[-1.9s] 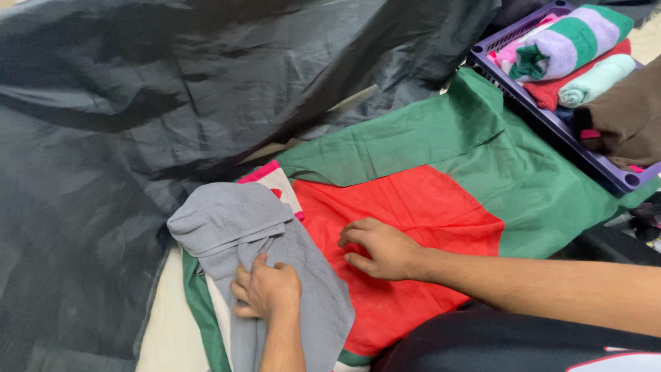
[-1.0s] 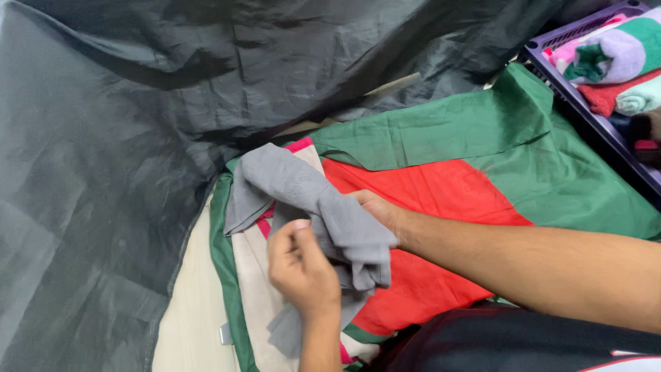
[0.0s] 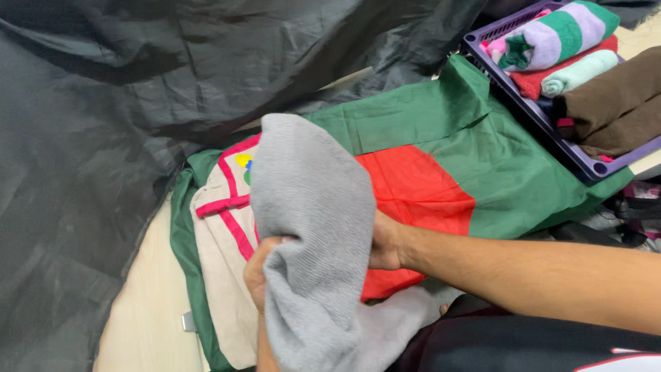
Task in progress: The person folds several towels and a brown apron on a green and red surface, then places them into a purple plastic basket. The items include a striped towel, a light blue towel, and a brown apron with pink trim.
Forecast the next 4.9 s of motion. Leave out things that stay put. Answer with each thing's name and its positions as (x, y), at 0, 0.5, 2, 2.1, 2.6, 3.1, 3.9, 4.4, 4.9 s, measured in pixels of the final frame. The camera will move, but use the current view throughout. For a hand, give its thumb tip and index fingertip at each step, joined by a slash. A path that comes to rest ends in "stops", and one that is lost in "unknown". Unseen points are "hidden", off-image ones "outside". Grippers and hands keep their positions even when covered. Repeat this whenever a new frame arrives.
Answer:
gray towel: (318, 248) (425, 278) (521, 265) (520, 265) (551, 315) (549, 315) (412, 313) (464, 271) (463, 294)
left hand: (314, 244)/(343, 235) (417, 271)/(442, 249) (496, 291)/(476, 281) (496, 287)/(481, 290) (648, 270)/(626, 275) (595, 304)/(581, 284) outside (267, 371)/outside outside
right hand: (336, 200)/(308, 231) (430, 219)/(402, 240) (622, 177)/(605, 175) (620, 175)/(603, 174) (609, 296)/(586, 263) (603, 306)/(592, 286) (553, 235)/(539, 230) (632, 149)/(609, 153) outside

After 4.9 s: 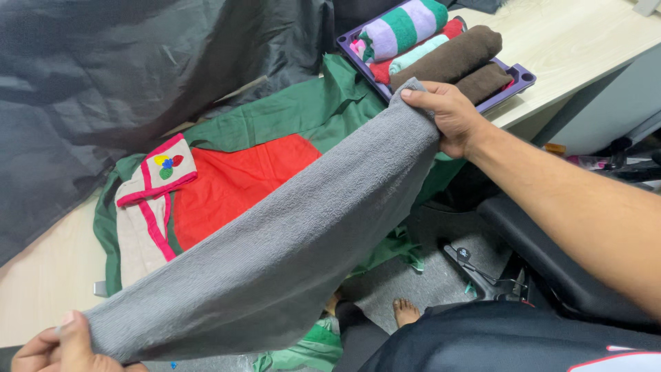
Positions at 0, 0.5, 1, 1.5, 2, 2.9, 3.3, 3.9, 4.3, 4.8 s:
gray towel: (284, 253) (259, 195) (266, 176) (291, 191) (296, 199) (296, 199) (298, 190) (295, 190) (300, 188) (303, 189)
left hand: (76, 316)/(64, 331) (20, 244)/(7, 256) (100, 157)/(90, 161) (170, 170)/(167, 172) (258, 198)/(257, 192) (273, 280)/(263, 276) (281, 295)/(272, 294) (241, 298)/(231, 309) (245, 293)/(245, 306) (251, 296)/(255, 306)
right hand: (405, 92)/(398, 101) (359, 23)/(361, 35) (328, 51)/(330, 57) (338, 91)/(344, 90) (323, 151)/(324, 146) (370, 198)/(368, 192) (380, 208)/(375, 201) (322, 230)/(318, 224) (293, 248)/(290, 242) (294, 257)/(292, 247)

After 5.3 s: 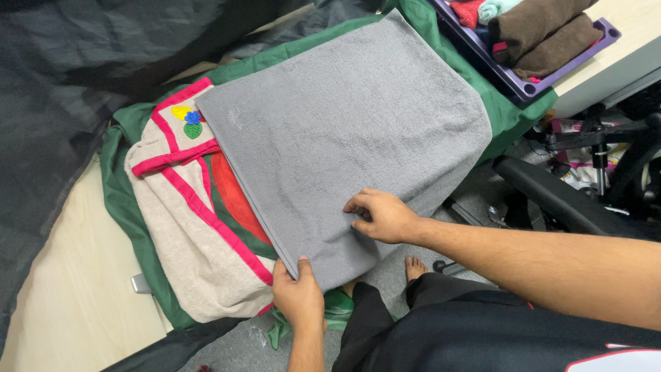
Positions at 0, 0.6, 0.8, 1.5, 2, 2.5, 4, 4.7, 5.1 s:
gray towel: (339, 145) (360, 121) (360, 116) (359, 129) (357, 124) (355, 126) (361, 125) (353, 138) (357, 141)
left hand: (304, 260)/(296, 256) (359, 218)/(344, 200) (369, 220)/(344, 198) (376, 224)/(372, 227) (344, 186)/(337, 179) (328, 179)/(315, 151) (364, 210)/(346, 188) (334, 249)/(319, 249) (339, 244)/(336, 248)
right hand: (355, 224)/(348, 210) (322, 192)/(321, 201) (344, 169)/(336, 173) (372, 187)/(369, 189) (355, 156)/(350, 156) (307, 120)/(313, 118) (370, 172)/(361, 162) (387, 229)/(390, 217) (382, 233)/(390, 230)

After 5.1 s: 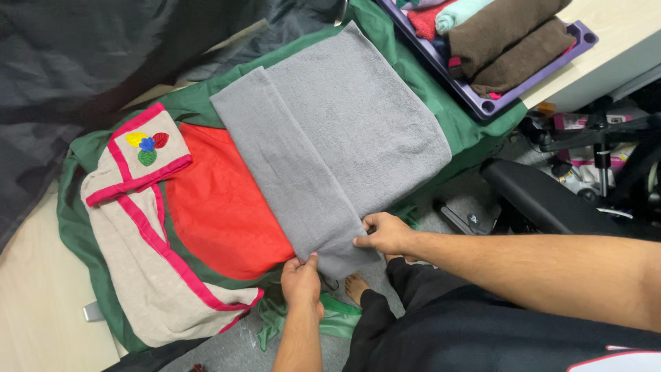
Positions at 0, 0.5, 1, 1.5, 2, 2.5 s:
gray towel: (330, 150) (331, 137) (330, 147) (340, 145) (317, 147) (307, 147)
left hand: (313, 254)/(312, 258) (315, 242)/(305, 249) (379, 205)/(367, 189) (410, 205)/(384, 181) (331, 184)/(346, 180) (317, 159)/(329, 159)
right hand: (356, 244)/(366, 239) (388, 209)/(392, 207) (418, 146)/(444, 123) (422, 140)/(425, 119) (349, 175)/(342, 151) (347, 208)/(345, 193)

